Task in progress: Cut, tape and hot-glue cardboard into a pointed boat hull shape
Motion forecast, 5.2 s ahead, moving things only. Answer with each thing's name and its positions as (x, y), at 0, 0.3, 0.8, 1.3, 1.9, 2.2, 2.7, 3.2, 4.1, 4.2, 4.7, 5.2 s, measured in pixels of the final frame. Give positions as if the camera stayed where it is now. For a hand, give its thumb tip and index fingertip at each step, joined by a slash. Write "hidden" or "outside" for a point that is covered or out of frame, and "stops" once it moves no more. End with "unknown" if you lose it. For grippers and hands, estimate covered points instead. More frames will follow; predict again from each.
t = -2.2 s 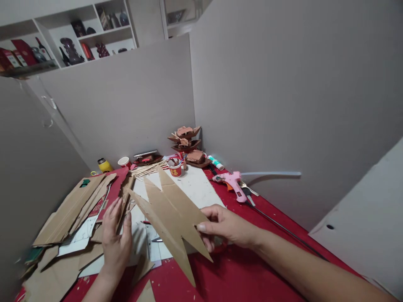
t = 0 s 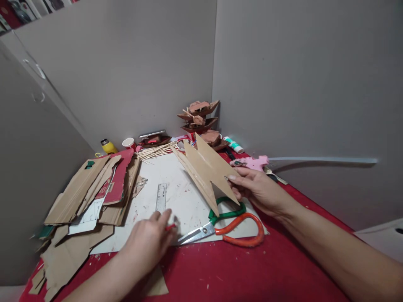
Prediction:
notched cardboard hull cutout: (207, 171) (205, 171) (208, 171) (214, 162) (218, 156) (221, 148) (208, 172) (197, 210) (173, 191) (173, 191) (178, 200) (182, 206)
green and orange handled scissors: (213, 229) (213, 229) (213, 229) (213, 229) (220, 226) (227, 226) (261, 221) (259, 226) (253, 230) (251, 228) (261, 208) (261, 207)
red pencil: (171, 227) (166, 218) (155, 201) stops
clear plastic ruler: (161, 205) (161, 205) (162, 201) (153, 196) (138, 204) stops
left hand: (170, 228)/(171, 212) (146, 199)/(136, 191) (160, 215)/(159, 203) (138, 202)/(142, 193) (194, 234)/(199, 234) (203, 233)/(209, 236) (239, 237)/(242, 234) (175, 221)/(193, 216) (160, 204)/(169, 194) (159, 203)/(169, 193) (170, 216)/(177, 207) (176, 223)/(185, 217)
right hand: (226, 178)/(230, 184) (225, 178)/(230, 185) (227, 178)/(232, 186) (237, 170)/(240, 176) (243, 165)/(245, 170) (252, 160)/(249, 165) (241, 176)/(239, 178) (221, 204)/(218, 206) (278, 235)/(253, 221) (281, 240)/(254, 221) (273, 221)/(266, 205) (201, 218)/(199, 219)

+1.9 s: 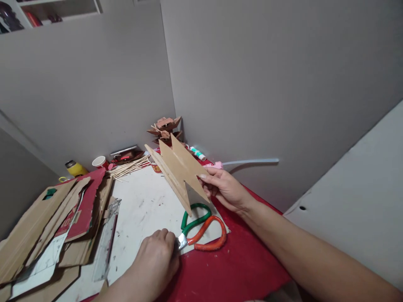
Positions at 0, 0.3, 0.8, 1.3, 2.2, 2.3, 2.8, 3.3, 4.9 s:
notched cardboard hull cutout: (179, 171) (180, 163) (172, 187) (166, 228) (146, 210) (146, 210) (151, 220) (156, 225) (156, 221)
green and orange handled scissors: (184, 240) (189, 239) (217, 226) (217, 231) (219, 235) (217, 234) (223, 212) stops
left hand: (169, 253)/(175, 252) (177, 250)/(182, 251) (207, 245)/(209, 241) (146, 245)/(164, 234) (133, 227)/(142, 214) (132, 227)/(142, 213) (142, 239)/(151, 227) (149, 246)/(159, 237) (149, 240)/(159, 235)
right hand: (198, 177)/(202, 181) (203, 172)/(204, 176) (197, 187)/(198, 188) (185, 217)/(186, 219) (236, 235)/(217, 226) (238, 240)/(217, 226) (231, 223)/(225, 209) (174, 234)/(173, 235) (170, 233)/(171, 237)

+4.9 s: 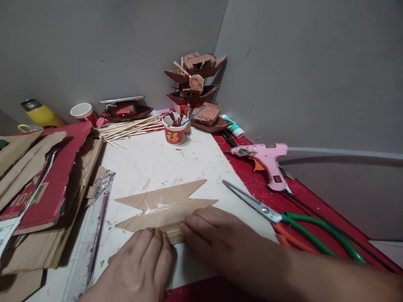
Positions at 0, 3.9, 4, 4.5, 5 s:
notched cardboard hull cutout: (165, 218) (169, 228) (169, 228) (169, 230) (169, 232)
left hand: (158, 260)/(170, 241) (168, 275)/(170, 256) (168, 274)/(170, 256) (174, 287)/(173, 265) unknown
right hand: (188, 241)/(187, 243) (192, 252)/(190, 254) (193, 252)/(189, 254) (193, 263)/(189, 260) (194, 267)/(190, 262)

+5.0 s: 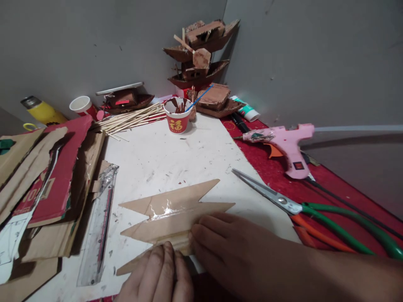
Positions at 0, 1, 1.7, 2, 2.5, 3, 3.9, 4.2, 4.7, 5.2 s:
notched cardboard hull cutout: (174, 224) (173, 219) (180, 216) (178, 217) (176, 235) (174, 238) (172, 234) (171, 252) (174, 260) (187, 257)
right hand: (201, 259)/(196, 253) (197, 256)/(195, 252) (200, 235)/(200, 246) (195, 233)/(198, 240) (202, 262)/(205, 270) (200, 267)/(201, 271) (204, 278)/(195, 271) (199, 282)/(203, 287) (200, 251)/(194, 242) (199, 225)/(197, 221)

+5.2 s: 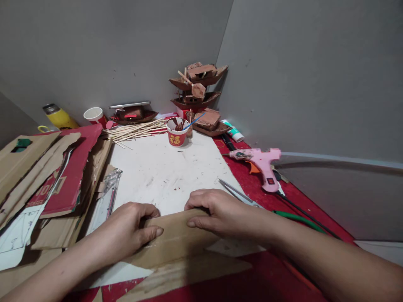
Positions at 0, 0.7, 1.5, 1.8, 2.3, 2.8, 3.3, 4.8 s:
notched cardboard hull cutout: (179, 249) (183, 249) (180, 250) (179, 252) (177, 254) (173, 254) (173, 250) (181, 237)
left hand: (159, 229)/(152, 235) (164, 226)/(155, 233) (160, 223)/(163, 232) (159, 227)/(163, 238) (155, 236)/(163, 244) (157, 247)/(165, 243) (150, 237)/(167, 225) (183, 222)/(185, 218)
right hand: (191, 224)/(189, 221) (190, 221)/(195, 221) (186, 226)/(191, 224) (190, 224)/(194, 232) (194, 236)/(197, 241) (191, 240)/(194, 249) (197, 227)/(196, 236) (187, 216)/(189, 225)

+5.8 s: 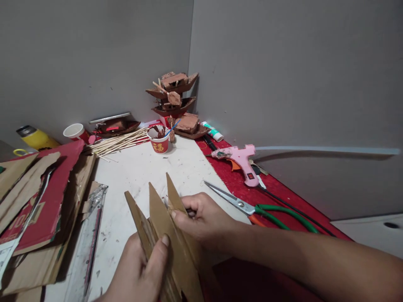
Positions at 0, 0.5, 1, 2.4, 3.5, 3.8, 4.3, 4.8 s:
notched cardboard hull cutout: (171, 246) (153, 221) (173, 249) (178, 253) (180, 266) (177, 264) (168, 269) (171, 264)
left hand: (175, 233)/(179, 234) (150, 214)/(151, 209) (142, 262)/(153, 241) (157, 230)/(159, 241) (159, 253)/(165, 250) (155, 250)/(167, 243) (149, 258)/(164, 245) (143, 243)/(159, 226)
right hand: (172, 216)/(174, 228) (172, 218)/(169, 220) (190, 226)/(199, 233) (192, 228)/(195, 234) (199, 253)/(195, 252) (205, 262)/(196, 254) (196, 271)/(178, 251) (202, 251)/(191, 250)

